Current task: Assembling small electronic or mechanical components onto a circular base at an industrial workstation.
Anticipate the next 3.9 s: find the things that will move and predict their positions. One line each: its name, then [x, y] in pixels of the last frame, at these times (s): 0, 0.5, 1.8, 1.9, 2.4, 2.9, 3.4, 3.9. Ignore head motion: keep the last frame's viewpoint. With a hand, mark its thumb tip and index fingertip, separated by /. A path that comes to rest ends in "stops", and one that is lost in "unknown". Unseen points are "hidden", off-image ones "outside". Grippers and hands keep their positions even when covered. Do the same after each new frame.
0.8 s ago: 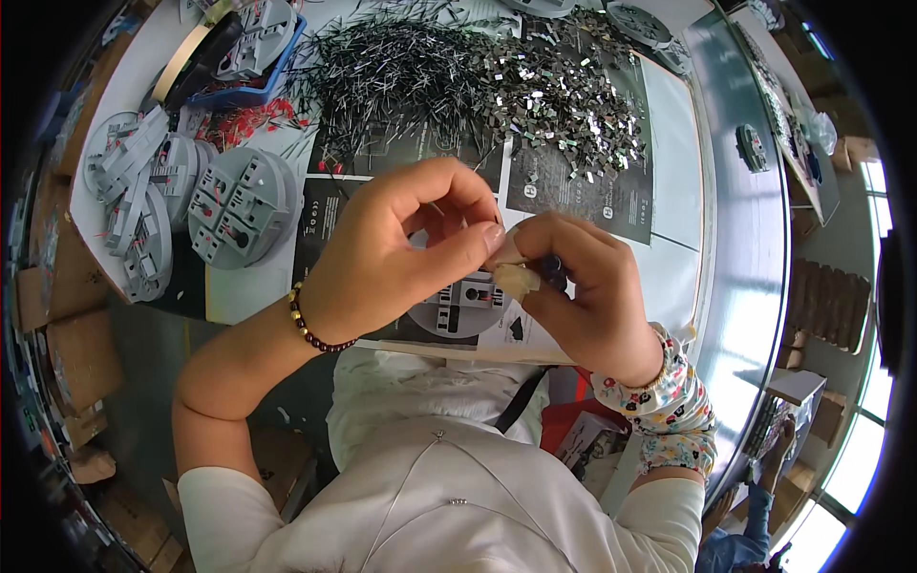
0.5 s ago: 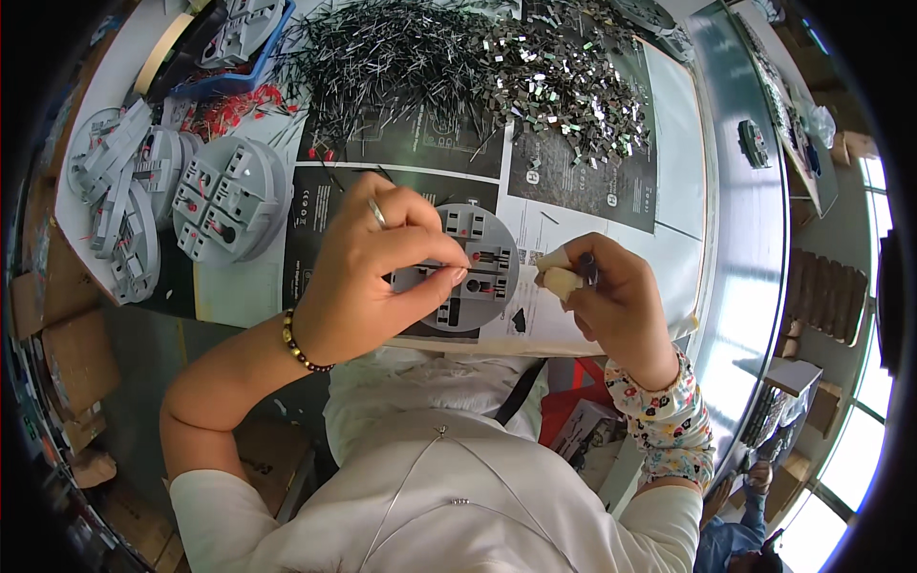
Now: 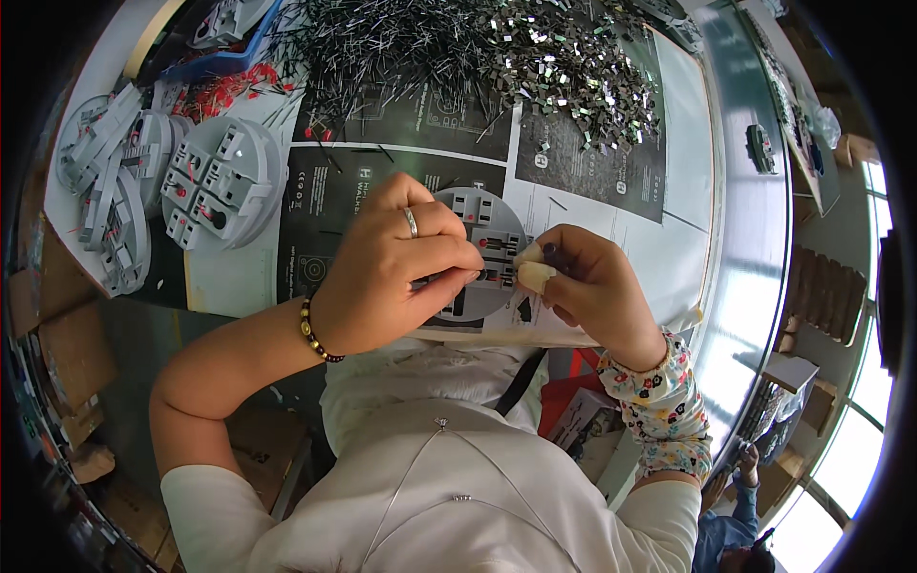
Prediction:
small screwdriver with dark handle: [555, 256] [547, 260] hidden hidden [543, 261] [538, 276] [532, 289] hidden
left hand: [459, 265]/[472, 268] [475, 271]/[484, 271] [478, 282]/[481, 274] [479, 290]/[480, 280] [476, 296]/[490, 273] [462, 321]/[492, 286] [470, 322]/[498, 284] [470, 323]/[502, 282]
right hand: [526, 274]/[521, 269] [524, 283]/[513, 270] [525, 294]/[517, 281] [520, 295]/[515, 288] [516, 283]/[524, 272] [627, 216]/[590, 256] [609, 275]/[570, 328] [561, 297]/[530, 325]

